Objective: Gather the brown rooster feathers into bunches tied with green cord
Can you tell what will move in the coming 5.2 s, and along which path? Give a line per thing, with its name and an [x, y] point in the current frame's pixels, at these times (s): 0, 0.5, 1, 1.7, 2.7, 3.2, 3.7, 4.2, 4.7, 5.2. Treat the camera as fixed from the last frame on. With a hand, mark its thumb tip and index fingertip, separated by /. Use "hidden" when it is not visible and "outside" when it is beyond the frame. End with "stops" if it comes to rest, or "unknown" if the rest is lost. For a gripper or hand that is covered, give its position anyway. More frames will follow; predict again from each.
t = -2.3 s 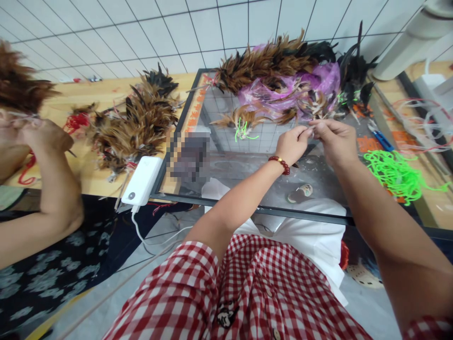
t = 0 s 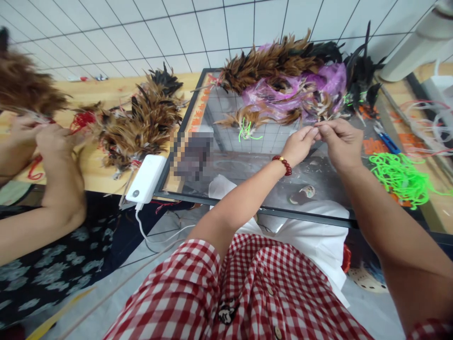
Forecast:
brown rooster feather bunch: [309, 141] [306, 140] [309, 140] [313, 142] [308, 147] [302, 142] [304, 143] [311, 146] [308, 150] [317, 161]
short green cord: hidden hidden hidden hidden hidden [382, 158] [369, 147] [351, 130] [336, 138] [343, 143]
right hand: [319, 127]/[314, 129] [313, 131]/[306, 125] [316, 130]/[318, 121] [322, 128]/[322, 133] [325, 122]/[319, 131] [378, 143]/[371, 140] unknown

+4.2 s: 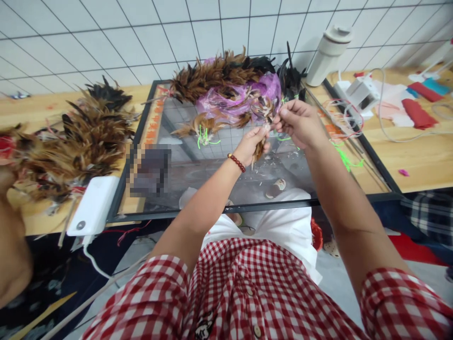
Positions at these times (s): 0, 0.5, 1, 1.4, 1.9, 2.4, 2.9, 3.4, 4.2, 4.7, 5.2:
brown rooster feather bunch: [260, 144] [260, 148] [266, 157] [259, 151] [262, 154] [246, 138] [261, 147] [251, 139] [251, 133] [245, 125] [247, 138]
short green cord: [282, 127] [268, 135] [281, 139] [264, 127] [268, 130] [255, 127] [268, 134] [258, 132] [257, 126] [257, 127] [258, 130]
left hand: [268, 124]/[265, 135] [274, 137]/[271, 145] [283, 139]/[276, 149] [267, 125]/[265, 136] [269, 132]/[265, 137] [254, 123]/[253, 132] [277, 145]/[268, 154] [259, 130]/[257, 135] [257, 124]/[260, 133] [254, 123]/[255, 132] [258, 118]/[255, 126]
right hand: [276, 104]/[282, 111] [266, 130]/[269, 133] [263, 120]/[269, 125] [265, 124]/[263, 125] [260, 126]/[260, 128] [255, 136]/[258, 139] [266, 128]/[268, 132] [260, 135]/[263, 138] [255, 132]/[258, 129] [258, 129]/[265, 131] [261, 134]/[264, 134]

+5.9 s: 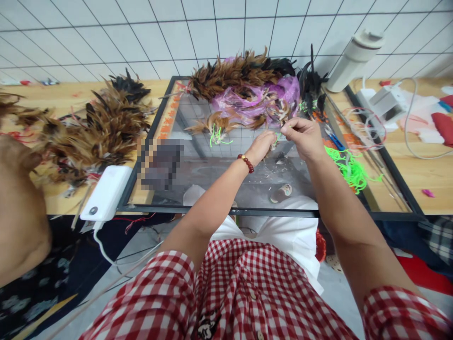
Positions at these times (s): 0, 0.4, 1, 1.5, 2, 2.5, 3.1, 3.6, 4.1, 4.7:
brown rooster feather bunch: [268, 145] [269, 144] [269, 141] [264, 132] [264, 123] [279, 114] [266, 122] [273, 123] [280, 119] [217, 126]
short green cord: [277, 136] [274, 130] [271, 132] [269, 133] [273, 131] [274, 134] [272, 131] [275, 135] [269, 138] [223, 140]
left hand: [275, 135]/[269, 144] [278, 136]/[277, 147] [278, 132]/[277, 142] [279, 132]/[275, 134] [274, 128]/[277, 130] [277, 131]/[277, 135] [270, 131]/[272, 134] [262, 135]/[268, 137] [275, 128]/[268, 133] [219, 138]/[216, 138]
right hand: [277, 128]/[284, 131] [279, 126]/[278, 126] [275, 127]/[281, 135] [273, 137]/[280, 131] [273, 132]/[275, 127] [269, 133]/[277, 137] [271, 131]/[274, 132] [280, 131]/[286, 132] [265, 136]/[272, 140] [311, 116]/[315, 119]

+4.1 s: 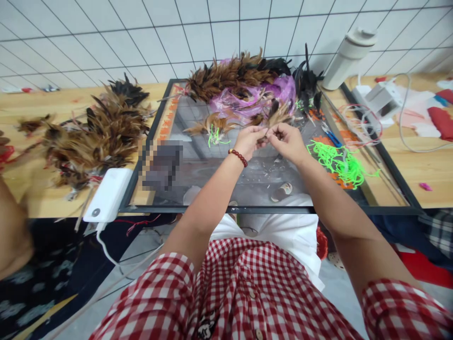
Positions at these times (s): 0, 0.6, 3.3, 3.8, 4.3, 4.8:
brown rooster feather bunch: [277, 118] [215, 126] hidden hidden hidden hidden
short green cord: [266, 137] [222, 140] hidden hidden hidden hidden
left hand: [273, 126]/[265, 131] [217, 138]/[215, 138] [276, 129]/[271, 132] [275, 130]/[271, 134] [273, 130]/[271, 130] [276, 131]/[276, 131]
right hand: [262, 135]/[270, 138] [307, 114]/[312, 117] [274, 123]/[278, 130] unknown

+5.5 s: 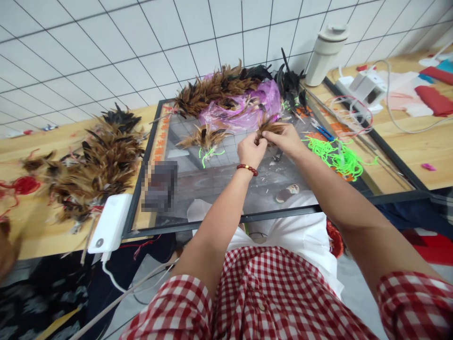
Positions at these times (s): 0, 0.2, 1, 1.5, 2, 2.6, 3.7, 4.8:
brown rooster feather bunch: [268, 129] [270, 127] [266, 129] [267, 127] [267, 131] [202, 137] [206, 138] [206, 138]
left hand: [262, 139]/[263, 143] [265, 138]/[267, 140] [264, 137]/[265, 138] [264, 137]/[268, 140] [265, 139]/[267, 146] [232, 135]/[234, 135] [251, 135]/[254, 132] [252, 133]/[255, 127]
right hand: [261, 136]/[264, 135] [260, 135]/[265, 134] [263, 134]/[262, 133] [266, 133]/[264, 131] [267, 137]/[264, 136] [269, 124]/[271, 126] [263, 131]/[269, 133] [266, 130]/[265, 133]

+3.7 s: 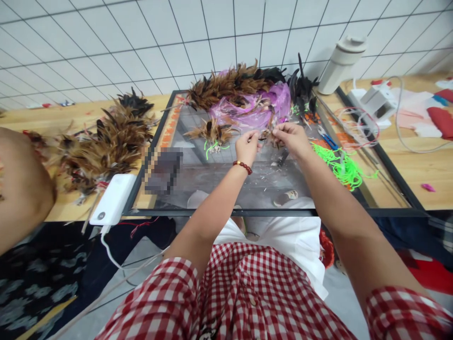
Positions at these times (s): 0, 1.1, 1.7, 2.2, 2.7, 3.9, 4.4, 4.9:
small tuft of brown feathers: [269, 135] [272, 134] [261, 134] [268, 133] [268, 130] [266, 132] [272, 130] [254, 125]
left hand: [257, 133]/[260, 131] [258, 131]/[262, 125] [256, 133]/[260, 134] [264, 138]/[266, 139] [269, 142]/[270, 145] [262, 135]/[264, 136] [271, 145]/[272, 145] [253, 130]/[254, 132]
right hand: [269, 130]/[274, 133] [273, 130]/[271, 133] [267, 144]/[263, 146] [268, 137]/[264, 138] [267, 134]/[268, 136] [274, 134]/[277, 136] [273, 129]/[279, 133] [273, 129]/[277, 129]

